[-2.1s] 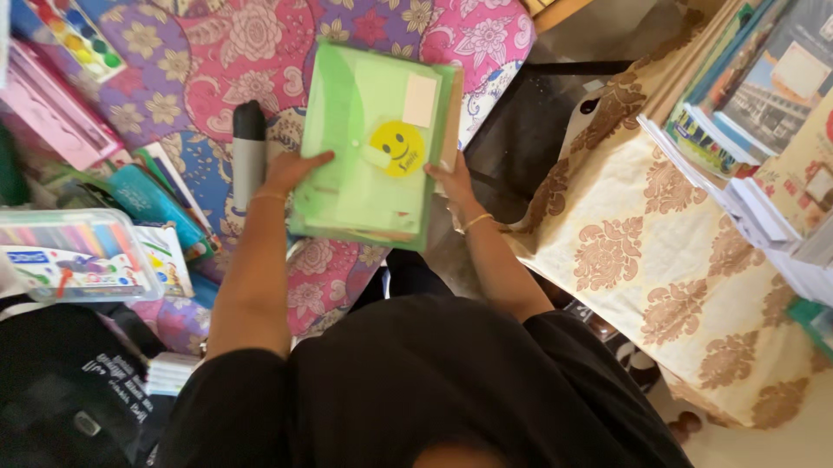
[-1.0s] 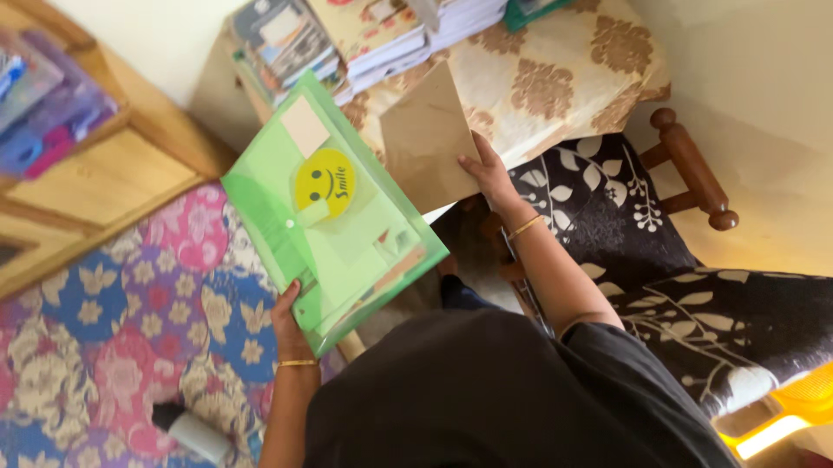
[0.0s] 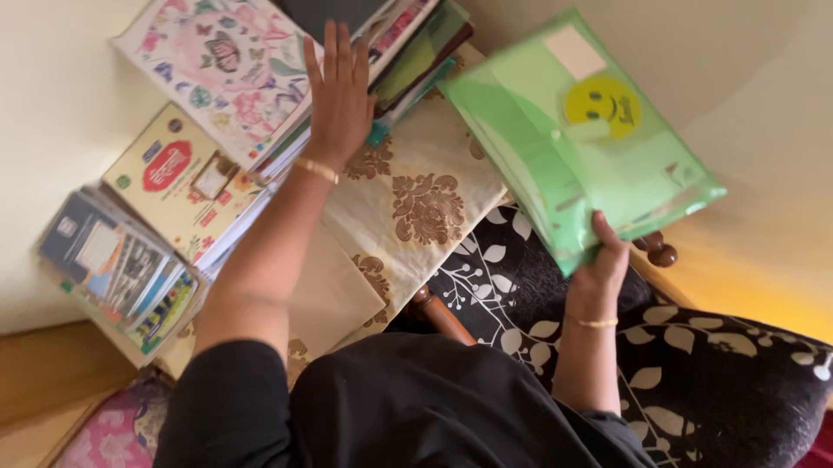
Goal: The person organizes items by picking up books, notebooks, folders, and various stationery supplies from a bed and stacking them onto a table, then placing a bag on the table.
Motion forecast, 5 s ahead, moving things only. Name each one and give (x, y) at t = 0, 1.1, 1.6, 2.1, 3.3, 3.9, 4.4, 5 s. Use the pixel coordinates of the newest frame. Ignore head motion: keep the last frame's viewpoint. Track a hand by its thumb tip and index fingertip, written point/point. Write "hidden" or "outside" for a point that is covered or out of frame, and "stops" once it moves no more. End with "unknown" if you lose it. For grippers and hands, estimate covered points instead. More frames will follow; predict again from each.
green plastic folder with smiley sticker: (579, 140) (542, 69) (485, 51) (417, 47) (412, 57) stops
plain brown notebook: (332, 292) (332, 292) (332, 292) (332, 292) (311, 299) (171, 313) outside outside
stack of dark gray folders: (341, 18) outside outside outside hidden hidden (59, 112) (59, 112)
left hand: (383, 97)/(367, 43) (419, 25)/outside outside (404, 28)/outside (312, 341)/(288, 334) (224, 353)/(179, 333) (269, 193)/(214, 165) (222, 247)/(160, 237)
right hand: (591, 216)/(608, 195) (559, 149)/(574, 131) (510, 124)/(525, 113) (404, 72)/(403, 99) (343, 294)/(349, 257) (310, 374)/(287, 326) (360, 13)/outside (215, 160)/(212, 109)

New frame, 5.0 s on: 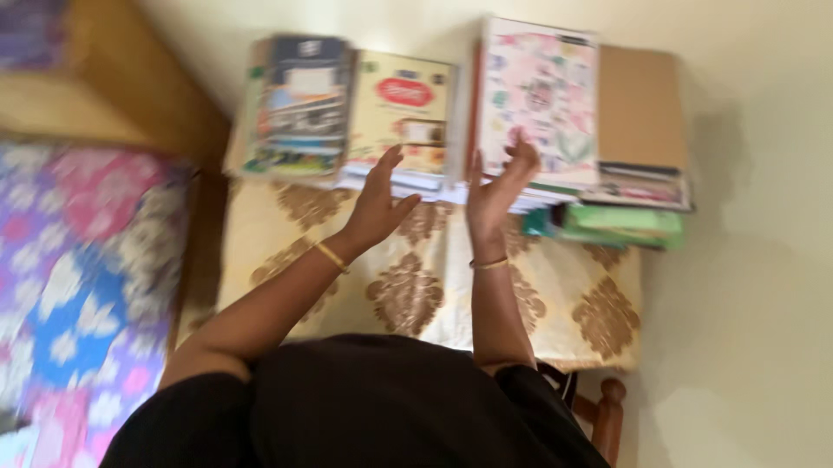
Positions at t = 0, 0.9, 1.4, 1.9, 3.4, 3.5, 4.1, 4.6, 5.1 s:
bundle of glossy brown paper and envelopes: hidden hidden outside outside outside outside (85, 238) (464, 222) (692, 119)
left hand: (414, 199)/(392, 150) outside outside outside outside outside (16, 295)/(34, 257) (419, 236)/(407, 169) (644, 118)/(640, 48)
right hand: (484, 156)/(527, 134) outside outside outside outside outside (189, 271)/(193, 257) (460, 267)/(486, 252) (696, 142)/(777, 124)

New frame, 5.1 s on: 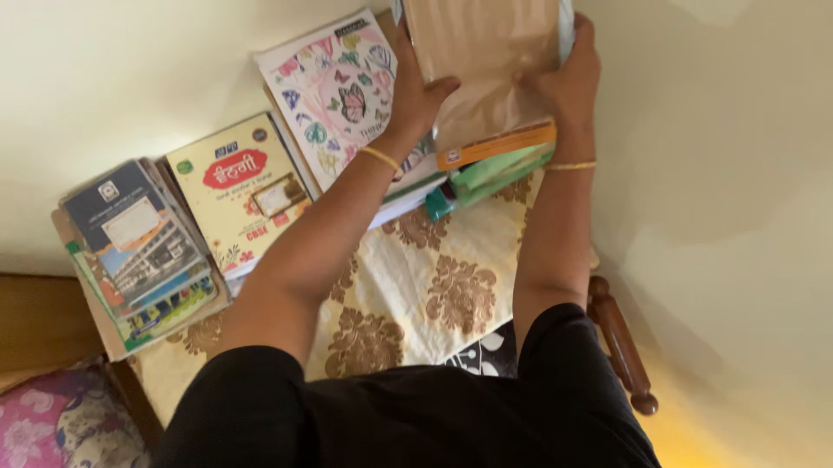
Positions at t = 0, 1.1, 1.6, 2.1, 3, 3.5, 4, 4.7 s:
bundle of glossy brown paper and envelopes: (488, 72) (376, 151) stops
left hand: (452, 86)/(406, 25) (220, 325)/(163, 287) outside outside outside outside outside outside
right hand: (514, 76)/(568, 23) (220, 295)/(216, 261) outside outside outside unknown

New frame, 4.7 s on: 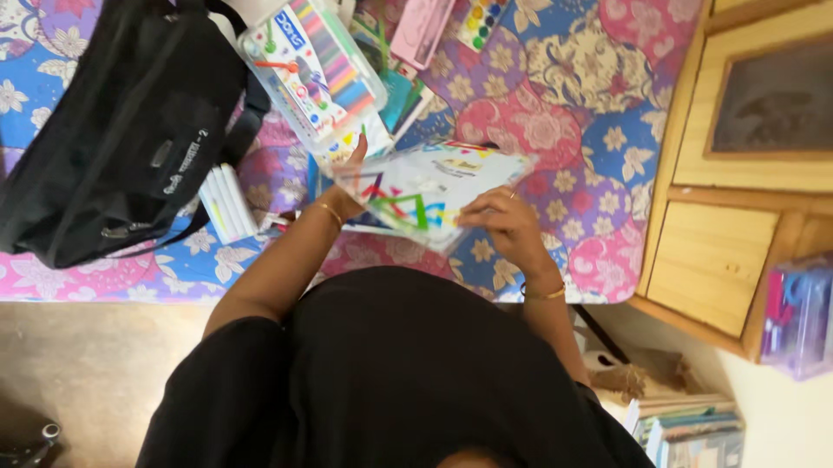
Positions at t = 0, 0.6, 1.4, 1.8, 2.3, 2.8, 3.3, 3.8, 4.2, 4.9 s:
white stationery pack with colorful triangles: (436, 189) (583, 256) outside outside outside outside stops
left hand: (368, 137)/(412, 164) (505, 272)/(525, 249) outside outside outside outside (548, 390)/(577, 371) (399, 221)/(397, 193) (390, 162)/(381, 131) (381, 147)/(386, 124)
right hand: (486, 214)/(467, 210) (581, 340)/(599, 312) outside outside outside outside (575, 407)/(595, 405) (424, 244)/(433, 214) (422, 129)/(430, 110) (390, 67)/(406, 68)

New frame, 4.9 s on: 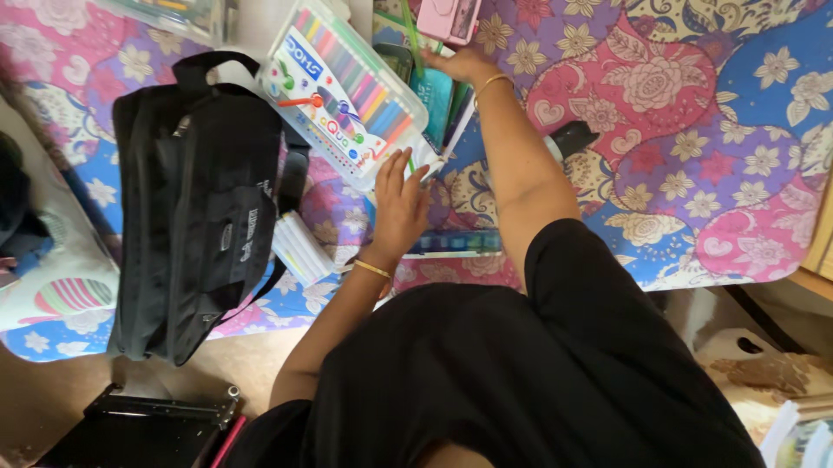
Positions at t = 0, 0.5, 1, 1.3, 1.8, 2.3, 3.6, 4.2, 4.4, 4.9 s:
bunch of books with cartoon elephant cover: (449, 91) (472, 118) (648, 301) (671, 401) outside outside outside outside outside outside
left hand: (424, 190)/(425, 166) (419, 232)/(421, 210) (554, 259)/(567, 196) (642, 378)/(655, 358) outside outside outside outside outside outside
right hand: (423, 51)/(443, 37) (494, 102)/(502, 96) (768, 349)/(775, 328) outside/(807, 448) outside outside outside outside outside outside

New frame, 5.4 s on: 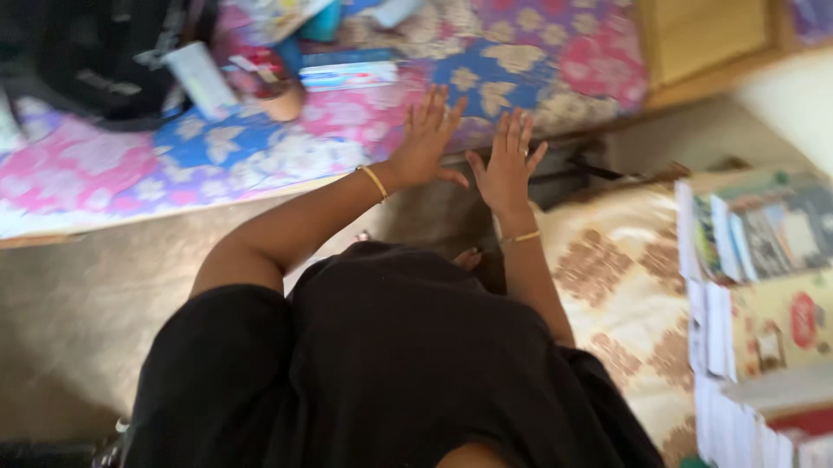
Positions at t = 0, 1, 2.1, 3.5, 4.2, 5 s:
clear DOMS marker case with small crayon box: (276, 13) (276, 13) outside (624, 454) outside outside
left hand: (468, 188)/(464, 99) outside/(232, 7) outside (633, 393)/(633, 373) outside outside
right hand: (470, 153)/(513, 115) (316, 18)/outside outside outside outside outside

